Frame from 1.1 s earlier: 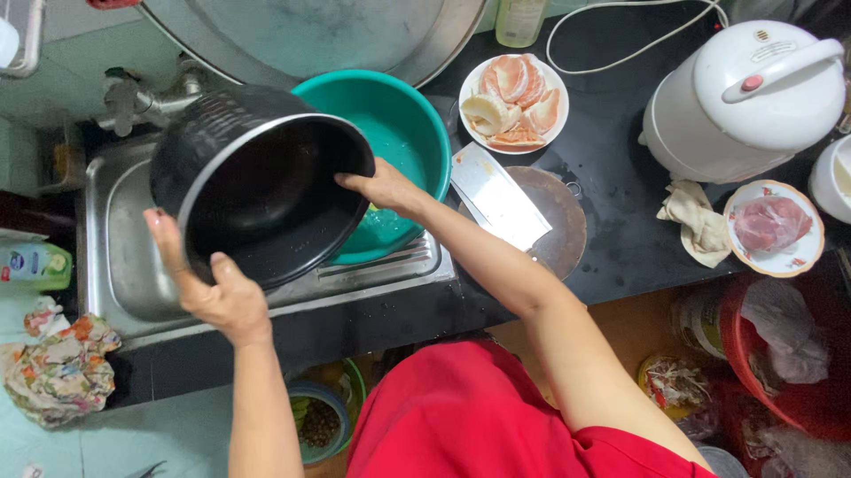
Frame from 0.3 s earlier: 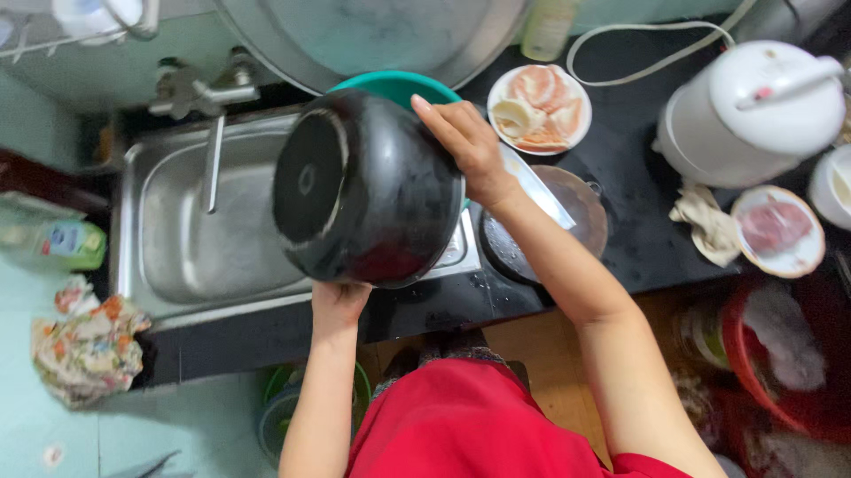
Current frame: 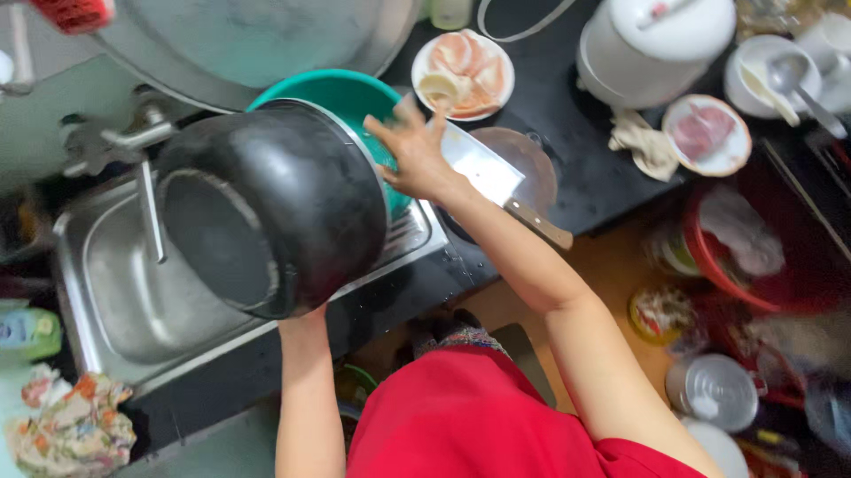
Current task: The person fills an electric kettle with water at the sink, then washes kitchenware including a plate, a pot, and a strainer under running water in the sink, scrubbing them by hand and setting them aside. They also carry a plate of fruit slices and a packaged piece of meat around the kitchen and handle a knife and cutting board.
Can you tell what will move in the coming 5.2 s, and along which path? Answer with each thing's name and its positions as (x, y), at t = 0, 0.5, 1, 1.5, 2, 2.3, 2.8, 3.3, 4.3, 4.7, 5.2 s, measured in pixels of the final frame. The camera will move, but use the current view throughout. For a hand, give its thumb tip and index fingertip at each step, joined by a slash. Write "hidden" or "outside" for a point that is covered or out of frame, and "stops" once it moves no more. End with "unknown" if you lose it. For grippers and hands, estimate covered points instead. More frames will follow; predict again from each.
black rice cooker inner pot: (273, 210) (273, 225) (264, 233) (459, 248) (615, 362) (675, 431) outside outside outside outside outside
left hand: (271, 231)/(289, 208) (277, 239)/(299, 218) (254, 247)/(277, 222) (349, 211)/(377, 193) (500, 307)/(525, 310) (574, 350)/(596, 364) (730, 457)/(746, 473) (782, 466)/(782, 475) outside outside outside
right hand: (373, 175)/(368, 104) (417, 174)/(383, 181) (399, 181)/(354, 190) (574, 271)/(545, 289) (619, 417)/(620, 410) outside outside outside outside outside outside

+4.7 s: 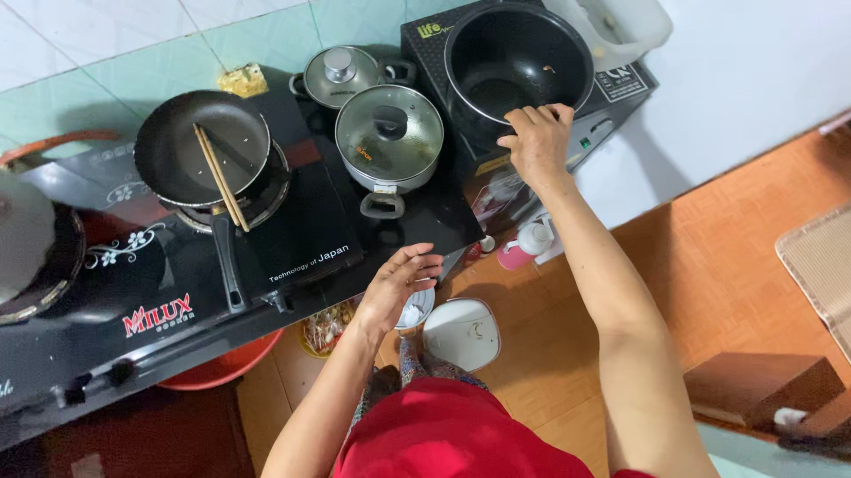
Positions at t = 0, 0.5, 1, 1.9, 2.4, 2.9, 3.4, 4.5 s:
black rice cooker inner pot: (517, 72) (505, 51) hidden hidden hidden hidden hidden hidden
left hand: (416, 259)/(428, 248) (394, 261)/(401, 245) (265, 353)/(268, 336) outside outside outside outside outside
right hand: (500, 137)/(508, 123) (414, 179)/(406, 127) (266, 327)/(223, 315) outside outside outside outside outside

